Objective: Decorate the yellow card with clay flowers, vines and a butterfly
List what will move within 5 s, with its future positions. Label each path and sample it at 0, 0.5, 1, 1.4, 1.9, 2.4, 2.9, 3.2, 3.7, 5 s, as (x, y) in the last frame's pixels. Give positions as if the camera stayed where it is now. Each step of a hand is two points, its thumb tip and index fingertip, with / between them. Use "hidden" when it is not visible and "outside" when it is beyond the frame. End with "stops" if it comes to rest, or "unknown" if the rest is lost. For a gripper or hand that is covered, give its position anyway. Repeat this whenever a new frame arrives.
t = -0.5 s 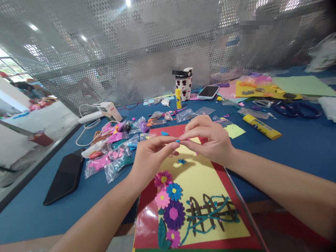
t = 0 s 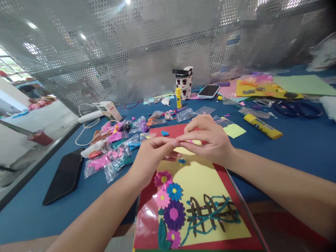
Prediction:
left hand: (180, 141)/(180, 144) (179, 141)/(179, 144) (181, 143)/(180, 134) (178, 145)/(176, 140) (177, 145)/(176, 145) (178, 146)/(177, 144) (179, 147)/(178, 144) (179, 146)/(177, 144) (177, 146)/(178, 142) (176, 145)/(171, 142)
right hand: (179, 141)/(177, 141) (179, 141)/(177, 141) (179, 139)/(178, 140) (180, 142)/(179, 142) (181, 142)/(179, 142) (180, 144)/(178, 141) (180, 144)/(181, 141) (180, 144)/(181, 143) (180, 143)/(182, 143) (180, 148)/(181, 147)

